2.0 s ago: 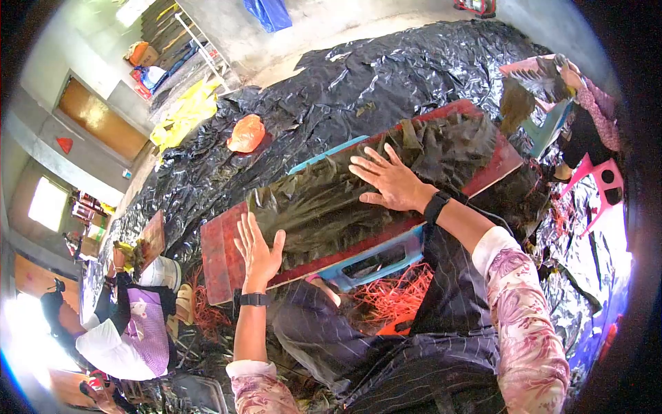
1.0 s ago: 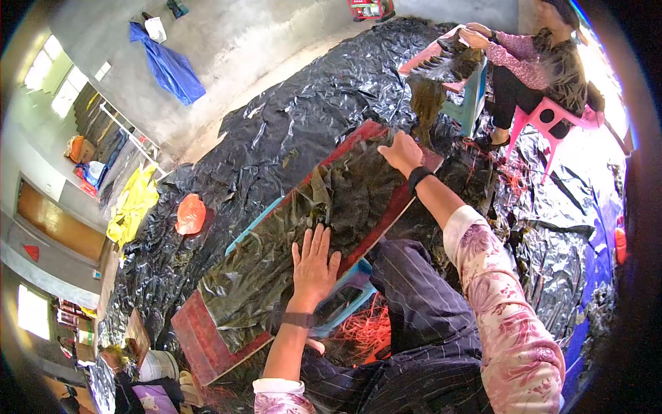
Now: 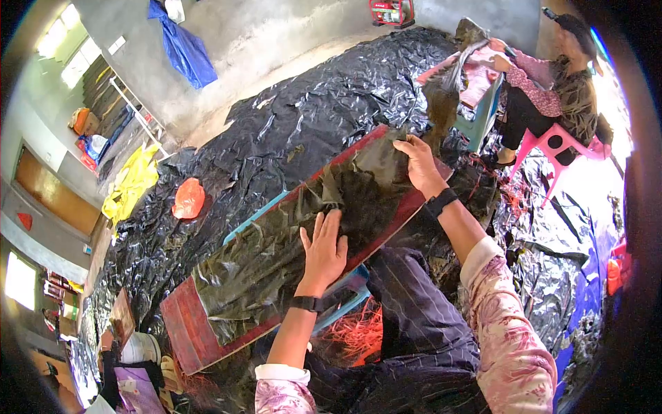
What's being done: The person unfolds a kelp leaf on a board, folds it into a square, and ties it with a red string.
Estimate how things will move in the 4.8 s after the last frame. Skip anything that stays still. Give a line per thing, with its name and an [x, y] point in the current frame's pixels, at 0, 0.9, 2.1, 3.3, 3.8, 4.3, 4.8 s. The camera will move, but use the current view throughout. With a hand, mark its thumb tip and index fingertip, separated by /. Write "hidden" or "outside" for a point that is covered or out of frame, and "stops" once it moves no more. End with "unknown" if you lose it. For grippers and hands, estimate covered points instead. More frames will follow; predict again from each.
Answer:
dark green kelp leaf: [306, 223] [309, 224] [276, 252] [266, 260] [268, 260] [273, 260] [267, 263]
left hand: [345, 238]/[337, 212] [341, 251]/[351, 235] [297, 342]/[293, 324] [238, 294]/[231, 280] [243, 290]/[238, 274] [252, 292]/[245, 272] [250, 298]/[242, 276]
right hand: [395, 141]/[396, 141] [391, 139]/[397, 139] [229, 286]/[227, 284] [322, 254]/[312, 235] [325, 248]/[325, 244] [343, 221]/[338, 213] [304, 254]/[293, 227]

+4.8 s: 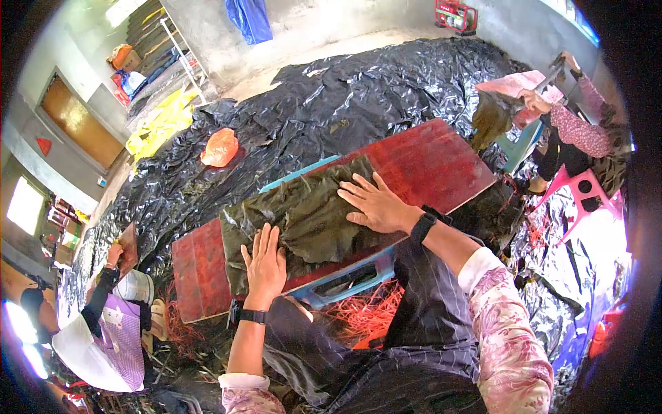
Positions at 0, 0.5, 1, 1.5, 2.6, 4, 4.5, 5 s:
dark green kelp leaf: [305, 220] [305, 220] [305, 220] [306, 219] [309, 221] [337, 207] [330, 214] [331, 216]
left hand: [279, 253]/[276, 228] [279, 252]/[275, 228] [280, 252]/[275, 227] [279, 253]/[275, 227] [263, 250]/[262, 231] [321, 198]/[333, 183] [322, 196]/[325, 188] [328, 199]/[329, 188]
right hand: [348, 219]/[341, 190] [335, 203]/[329, 184] [338, 200]/[335, 186] [340, 182]/[336, 181] [286, 235]/[279, 222] [434, 113]/[423, 114] [426, 118]/[413, 121] [427, 115]/[413, 117]

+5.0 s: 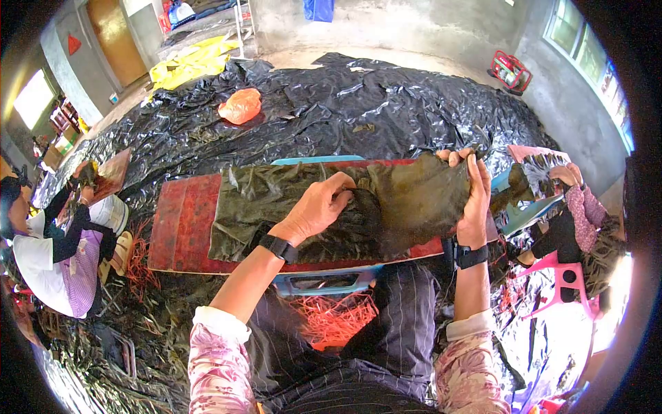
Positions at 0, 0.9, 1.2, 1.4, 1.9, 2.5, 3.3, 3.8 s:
dark green kelp leaf: [341, 214] [314, 214] [311, 213] [315, 208] [322, 210] [320, 211] [291, 220] [285, 216]
left hand: [346, 197]/[350, 186] [285, 242]/[286, 234] [250, 225]/[252, 215] [265, 226]/[266, 206] [323, 236]/[327, 209] [327, 242]/[330, 215] [327, 285]/[326, 262] [288, 280]/[291, 264]
right hand: [473, 157]/[460, 154] [275, 208]/[277, 198] [269, 225]/[266, 207] [277, 230]/[272, 206] [393, 204]/[402, 205] [395, 206]/[394, 212] [268, 177]/[280, 183] [276, 189]/[282, 177]

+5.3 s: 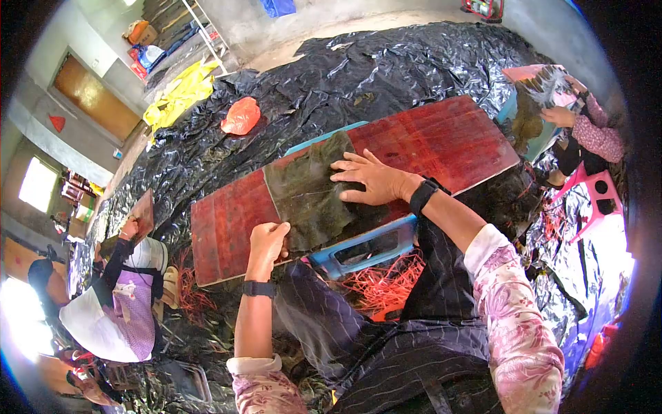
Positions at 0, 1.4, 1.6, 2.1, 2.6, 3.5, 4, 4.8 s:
red string: hidden hidden hidden hidden hidden [358, 273] [371, 269] [386, 236]
left hand: [287, 223]/[286, 236] [290, 292]/[272, 274] [290, 297]/[277, 280] [296, 293]/[287, 286] [306, 284]/[296, 278] [299, 295]/[293, 287] [366, 282]/[370, 279] [381, 262]/[389, 268]
right hand: [347, 201]/[334, 177] [398, 276]/[394, 270] [393, 282]/[389, 272] [398, 285]/[391, 273] [386, 282]/[384, 278] [366, 271]/[358, 276] [392, 255]/[378, 258] [390, 254]/[385, 258]

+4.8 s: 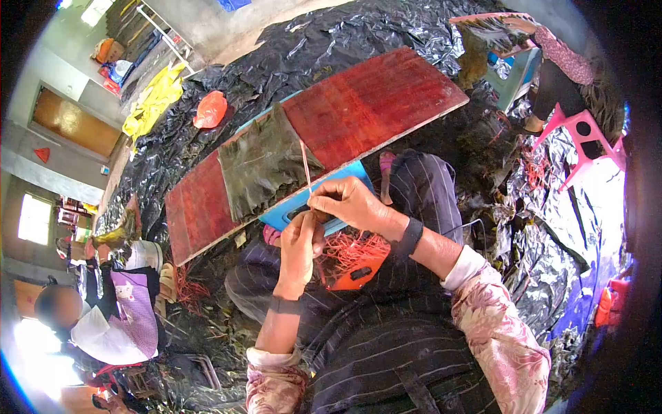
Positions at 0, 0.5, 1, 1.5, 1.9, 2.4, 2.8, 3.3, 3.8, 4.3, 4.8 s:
dark green kelp leaf: [267, 162] [267, 162] [267, 162] [267, 162] [264, 173] [269, 181] [269, 181] [266, 178] [265, 173] stops
red string: [309, 186] [341, 160] [325, 138] [294, 138] [296, 146] [311, 150] [284, 128] [253, 121] [264, 113] [258, 102] [251, 104]
left hand: [308, 213]/[320, 219] [321, 206]/[331, 212] [319, 198]/[326, 205] [299, 199]/[309, 205] [277, 208]/[287, 212] [304, 225]/[311, 234] [299, 217]/[303, 222] [264, 216]/[274, 224] [235, 218]/[243, 222] [227, 230]/[230, 236] [206, 231]/[209, 236]
right hand: [312, 202]/[312, 208] [356, 107]/[354, 112] [320, 100]/[321, 103] [276, 111]/[274, 113] [275, 121]/[278, 125] [306, 119]/[309, 119] [275, 123]/[275, 123] [266, 131]/[271, 128] [280, 123]/[284, 122] [274, 114]/[278, 119] [260, 116]/[263, 119]

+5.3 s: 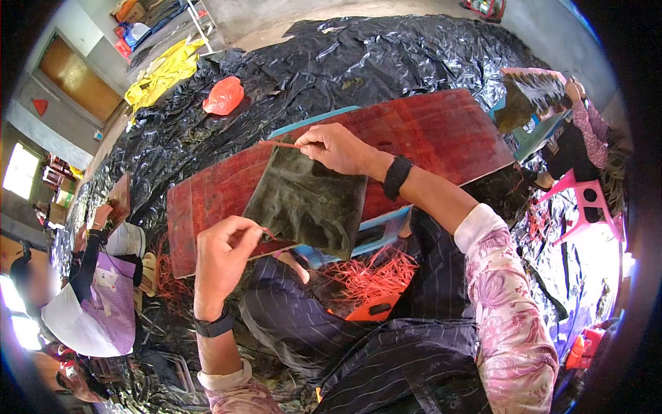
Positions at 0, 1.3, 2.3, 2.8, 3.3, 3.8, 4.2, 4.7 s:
red string: [290, 146] [289, 185] [301, 180] [309, 205] [306, 199] [293, 189] [303, 185] [298, 188]
left hand: [255, 230]/[255, 231] [226, 151]/[228, 146] [288, 190]/[291, 190] [289, 180]/[299, 199] [291, 184]/[294, 187] [294, 196]/[294, 198] [298, 193]/[300, 186] [291, 197]/[291, 194]
right hand: [303, 150]/[301, 148] [292, 182]/[291, 189] [305, 192]/[302, 187] [314, 199]/[304, 189] [323, 204]/[310, 198] [302, 202]/[298, 204] [305, 193]/[298, 189] [302, 189]/[300, 194]

